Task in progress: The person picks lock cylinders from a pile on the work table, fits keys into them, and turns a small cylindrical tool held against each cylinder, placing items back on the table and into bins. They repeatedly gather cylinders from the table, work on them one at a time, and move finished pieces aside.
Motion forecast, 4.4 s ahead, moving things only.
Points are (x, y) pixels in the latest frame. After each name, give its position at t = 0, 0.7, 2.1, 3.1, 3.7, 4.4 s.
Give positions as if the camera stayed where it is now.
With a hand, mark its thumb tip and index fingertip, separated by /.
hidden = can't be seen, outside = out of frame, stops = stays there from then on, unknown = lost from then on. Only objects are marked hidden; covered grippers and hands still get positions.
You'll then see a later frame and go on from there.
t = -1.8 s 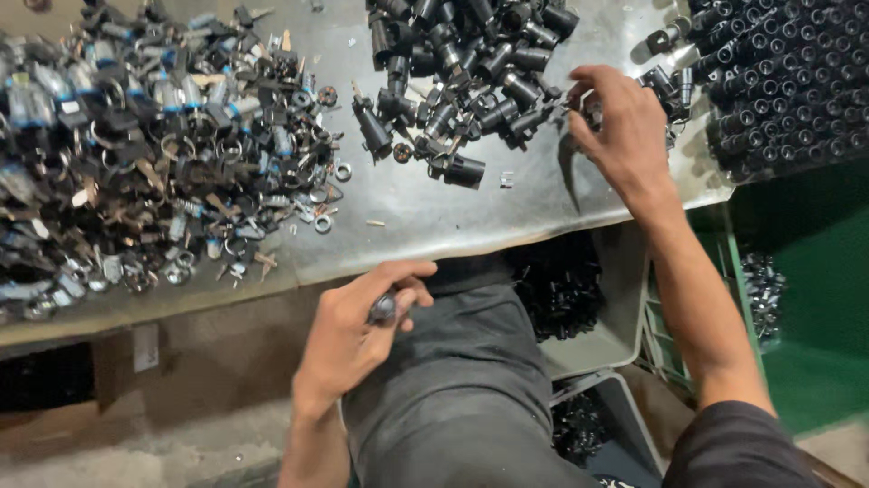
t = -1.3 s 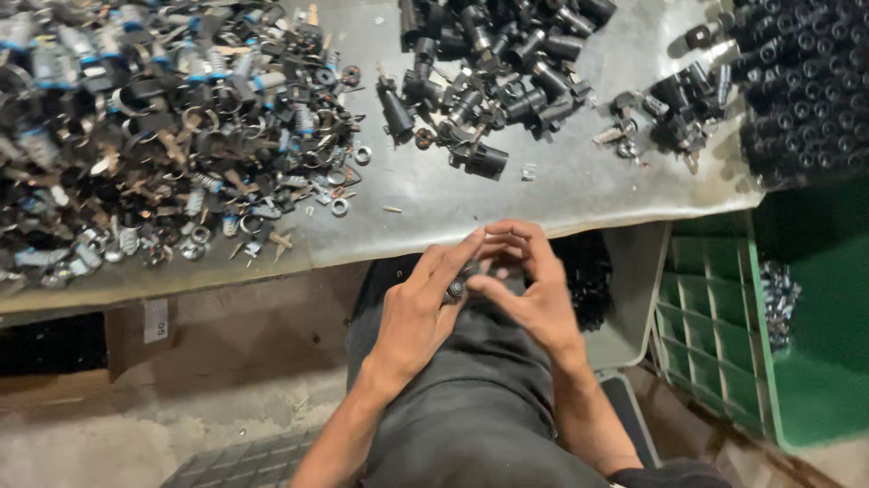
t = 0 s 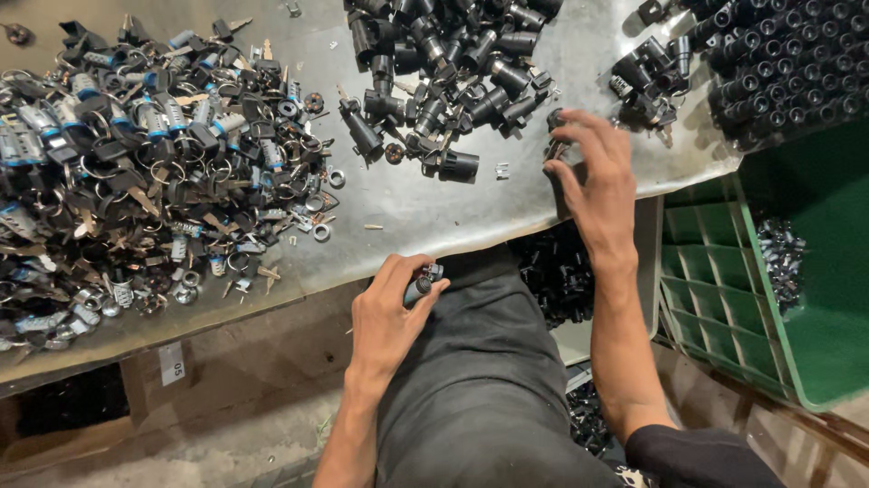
grey-handled screwdriver tool: (417, 289) (400, 293) (387, 314) (328, 229) (386, 197) (385, 219)
small round switch contact cap: (434, 271) (417, 276) (405, 295) (341, 220) hidden hidden
black lock cylinder with keys: (363, 133) (363, 133) (363, 133) hidden (578, 178) (513, 241)
black lock cylinder with keys: hidden hidden hidden hidden (395, 133) (396, 179)
left hand: (445, 285)/(426, 261) (427, 291)/(405, 271) (414, 308)/(392, 291) (367, 231)/(329, 219) (404, 185)/(380, 163) (409, 180)/(382, 160)
right hand: (548, 169)/(560, 132) (560, 149)/(573, 133) unknown

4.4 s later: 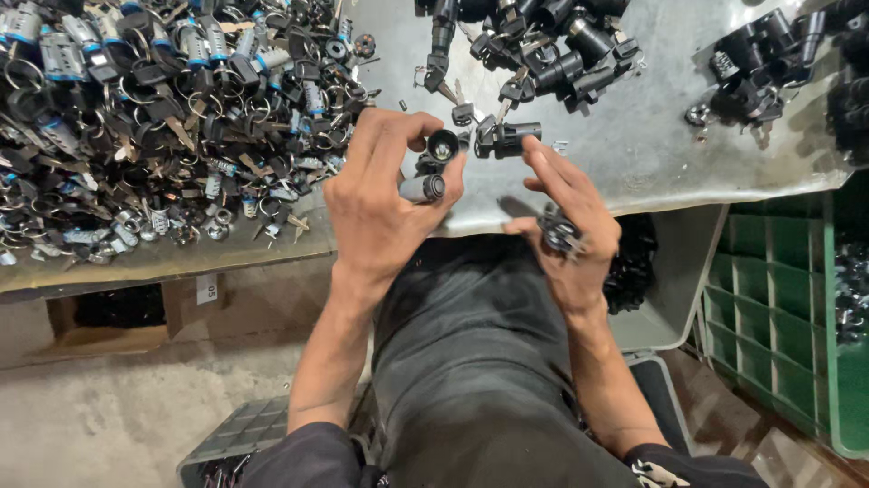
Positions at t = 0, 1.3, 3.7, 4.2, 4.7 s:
grey-handled screwdriver tool: (422, 188) (290, 215) (455, 300) (472, 298) (470, 294)
black lock cylinder with keys: (559, 233) (533, 222) hidden hidden hidden
black lock cylinder with keys: (441, 145) (370, 169) hidden hidden hidden
black lock cylinder housing: hidden hidden hidden (644, 50) outside
left hand: (455, 148)/(429, 122) (370, 178)/(343, 157) (480, 295)/(477, 284) (492, 293)/(491, 282) (490, 288)/(488, 276)
right hand: (502, 218)/(536, 156) (503, 215)/(518, 182) unknown

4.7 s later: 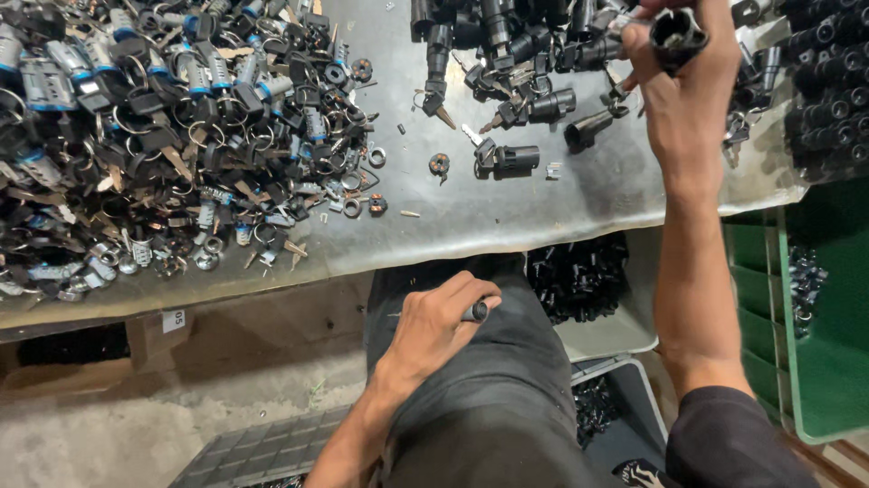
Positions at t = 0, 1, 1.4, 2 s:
grey-handled screwdriver tool: (474, 312) (466, 307) (469, 310) (450, 311)
black lock cylinder housing: (675, 35) outside hidden hidden
left hand: (493, 305)/(491, 293) (475, 308)/(480, 291) (484, 308)/(485, 294) (473, 306)/(472, 290)
right hand: (621, 43)/(637, 18) outside unknown

